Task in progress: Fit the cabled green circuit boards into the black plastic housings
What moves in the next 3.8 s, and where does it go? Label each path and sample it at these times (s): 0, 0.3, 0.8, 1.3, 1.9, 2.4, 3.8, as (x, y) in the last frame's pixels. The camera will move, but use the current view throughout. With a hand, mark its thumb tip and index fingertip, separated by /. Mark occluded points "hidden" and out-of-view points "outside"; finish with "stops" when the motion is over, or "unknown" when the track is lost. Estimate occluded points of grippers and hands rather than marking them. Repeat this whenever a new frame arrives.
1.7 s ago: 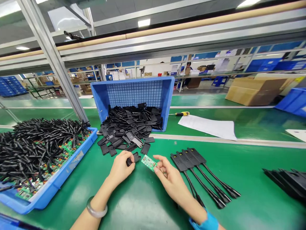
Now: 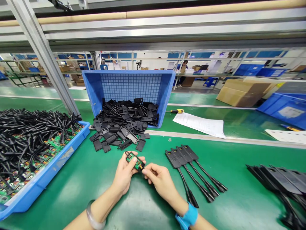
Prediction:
small green circuit board with black cables: (136, 162) (135, 162) (135, 161) (141, 171) (143, 173) (137, 162) hidden
black plastic housing base: (135, 162) (135, 161) (135, 161) (140, 171) (141, 173) (137, 163) (143, 167)
left hand: (138, 157)/(136, 155) (138, 157)/(135, 155) (139, 157)/(136, 153) (146, 173)/(147, 174) (145, 176)/(147, 177) (146, 164)/(143, 156) (153, 174)/(151, 165)
right hand: (141, 168)/(145, 177) (142, 168)/(146, 176) (142, 168)/(147, 176) (146, 168)/(142, 168) (146, 169)/(146, 174) (162, 135)/(165, 133) (148, 155)/(146, 160)

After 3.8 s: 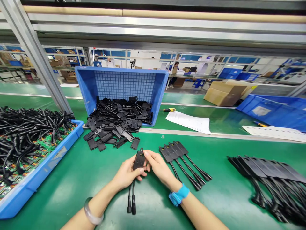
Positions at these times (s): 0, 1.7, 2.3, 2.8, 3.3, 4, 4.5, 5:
black plastic housing base: (139, 163) (170, 149) (170, 149) (186, 146) (258, 155) hidden hidden hidden
black plastic housing cover: (139, 161) (171, 148) (171, 148) (186, 145) (259, 154) hidden hidden hidden
bunch of assembled black housings with cables: (174, 151) (195, 153) (276, 165) (272, 164) hidden hidden hidden hidden
panel of green circuit boards with black cables: hidden hidden hidden hidden hidden hidden (32, 157) outside
left hand: (148, 169)/(146, 161) (135, 153)/(130, 142) unknown
right hand: (144, 151)/(142, 157) (169, 160)/(179, 145) (271, 162)/(294, 158) (187, 149)/(194, 140) (237, 158)/(244, 155) (161, 159)/(158, 151) unknown

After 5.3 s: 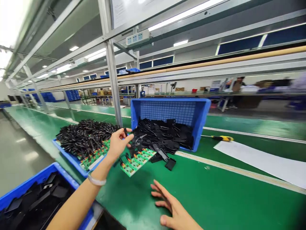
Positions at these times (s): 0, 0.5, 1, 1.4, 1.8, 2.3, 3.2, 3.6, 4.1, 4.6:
panel of green circuit boards with black cables: (138, 161) (192, 176) (173, 175) (172, 174) (175, 175) (175, 175) (180, 177) (180, 178) (190, 177) (192, 180)
green circuit board section with black cables: hidden hidden hidden hidden hidden (163, 173) (172, 174) (172, 175) (171, 177) (173, 174)
left hand: (134, 136)/(131, 132) (154, 150)/(166, 154) (168, 168)/(169, 172) (170, 171)/(168, 172) (173, 175)/(170, 174) (171, 174)/(168, 175) (173, 173)/(172, 172) (177, 181)/(175, 182) (175, 178)/(175, 173) (177, 181)/(170, 166)
right hand: (164, 219)/(155, 183) (212, 182)/(181, 173) (187, 171)/(175, 175) (182, 172)/(175, 175) (181, 173)/(178, 177) (181, 173)/(181, 181) (178, 173)/(176, 171) (178, 174)/(175, 176) (184, 173)/(185, 174) (186, 172)/(185, 173)

